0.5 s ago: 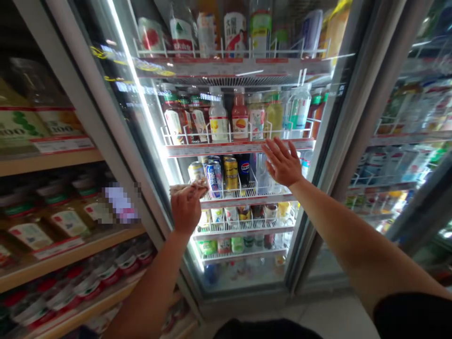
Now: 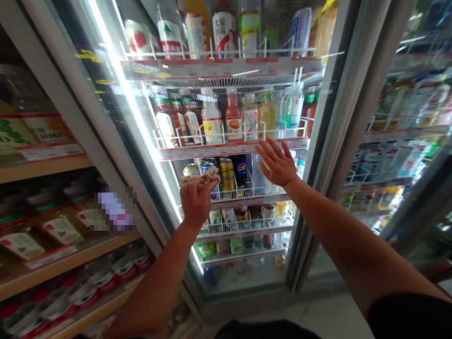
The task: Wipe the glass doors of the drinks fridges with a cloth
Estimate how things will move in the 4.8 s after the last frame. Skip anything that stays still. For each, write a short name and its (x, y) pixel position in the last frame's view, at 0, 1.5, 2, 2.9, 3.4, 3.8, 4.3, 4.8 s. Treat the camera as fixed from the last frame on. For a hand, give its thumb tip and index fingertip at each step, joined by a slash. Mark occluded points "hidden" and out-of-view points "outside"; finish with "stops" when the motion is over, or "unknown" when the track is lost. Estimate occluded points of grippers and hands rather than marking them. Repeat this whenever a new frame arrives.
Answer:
beige patterned cleaning cloth: (201, 178) (244, 187) (228, 162) (195, 169) (194, 190) (181, 145) (222, 94) (222, 81)
left hand: (211, 192)/(218, 186) (251, 191)/(260, 187) (237, 169)/(245, 163) (204, 179)/(213, 174) (201, 200)/(211, 196) (193, 158)/(201, 151) (239, 114)/(239, 108) (241, 99)/(245, 91)

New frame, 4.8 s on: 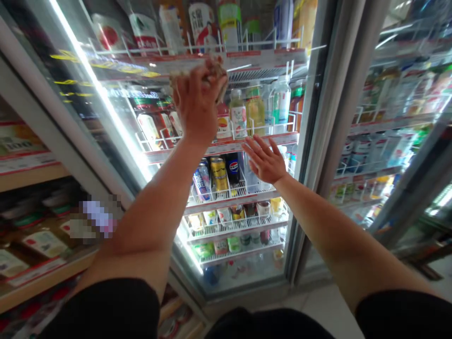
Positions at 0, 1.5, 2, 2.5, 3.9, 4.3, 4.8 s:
beige patterned cleaning cloth: (201, 78) (201, 151) (233, 147) (231, 158) (182, 77) (191, 77) (201, 93)
left hand: (222, 96)/(226, 88) (212, 163)/(223, 160) (240, 169)/(251, 162) (174, 158)/(164, 134) stops
right hand: (250, 160)/(243, 145) (250, 160)/(243, 146) (247, 164)/(245, 146) (246, 164)/(236, 150) (186, 106)/(176, 93) (189, 92)/(180, 78) (205, 113)/(195, 99)

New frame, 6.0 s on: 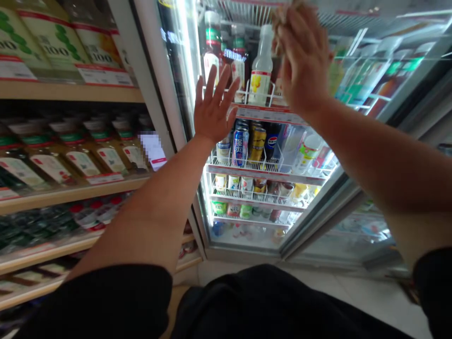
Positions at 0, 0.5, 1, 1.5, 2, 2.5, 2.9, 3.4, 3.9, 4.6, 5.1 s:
beige patterned cleaning cloth: (291, 26) (249, 60) (272, 34) (333, 53) (355, 89) (339, 133) (334, 124) (286, 118) (287, 62) (265, 68) (287, 60)
right hand: (282, 54)/(273, 31) (253, 68)/(236, 48) (268, 60)/(258, 36) (323, 82)/(313, 65) (344, 112)/(338, 92) (341, 142)/(338, 124) (334, 135)/(329, 115) (281, 125)/(268, 109) (276, 90)/(265, 69) (267, 78)/(252, 60) (280, 83)/(265, 65)

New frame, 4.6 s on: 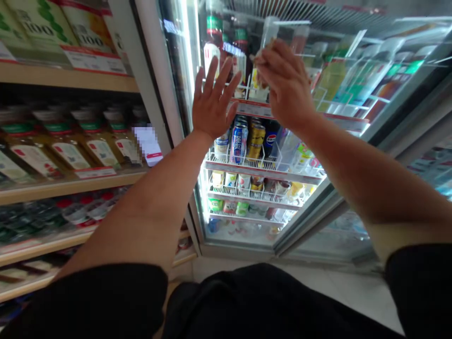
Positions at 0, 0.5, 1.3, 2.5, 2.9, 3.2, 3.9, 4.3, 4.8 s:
beige patterned cleaning cloth: (268, 60) (291, 53) (280, 21) (267, 48) (291, 84) (299, 107) (362, 112) (360, 136) (300, 147)
left hand: (237, 105)/(242, 72) (237, 104)/(241, 72) (236, 105)/(242, 70) (238, 105)/(239, 73) (238, 105)/(238, 74) (239, 104)/(236, 74) (237, 103)/(235, 73) (219, 144)/(216, 125) (220, 146)/(214, 127)
right hand: (270, 71)/(255, 51) (284, 77)/(268, 57) (267, 47)/(255, 19) (263, 71)/(247, 48) (287, 96)/(273, 81) (301, 112)/(290, 92) (353, 129)/(351, 108) (348, 151)/(356, 132) (301, 150)/(303, 135)

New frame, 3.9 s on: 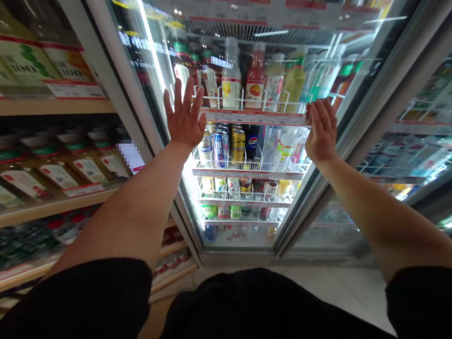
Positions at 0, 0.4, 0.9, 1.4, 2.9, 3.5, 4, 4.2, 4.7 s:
beige patterned cleaning cloth: (316, 111) (319, 132) (268, 147) (227, 138) (244, 160) (267, 171) (289, 160) (303, 151) (316, 153)
left hand: (207, 114)/(202, 89) (198, 152)/(194, 135) (200, 153)/(193, 137) stops
right hand: (312, 126)/(307, 109) (313, 146)/(314, 129) (272, 150)/(267, 136) (230, 144)/(213, 130) (243, 171)/(231, 163) (266, 173)/(255, 165) (289, 169)/(286, 157) (300, 164)/(305, 149) (313, 158)/(322, 143)

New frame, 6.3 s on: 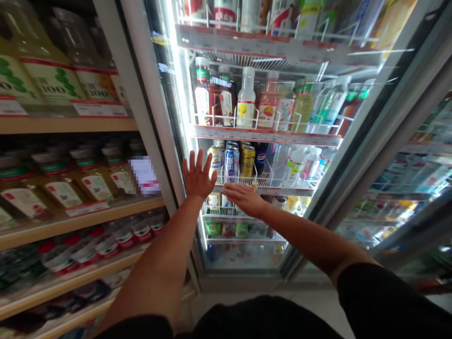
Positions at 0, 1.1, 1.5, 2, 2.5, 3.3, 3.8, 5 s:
beige patterned cleaning cloth: (236, 191) (234, 110) (244, 113) (273, 139) (291, 154) (305, 179) (293, 186) (231, 166)
right hand: (231, 201)/(222, 196) (233, 133)/(218, 119) (242, 131)/(228, 119) (269, 146)/(260, 133) (290, 158)/(281, 149) (307, 181)/(296, 174) (291, 196)/(279, 190) (228, 176)/(216, 170)

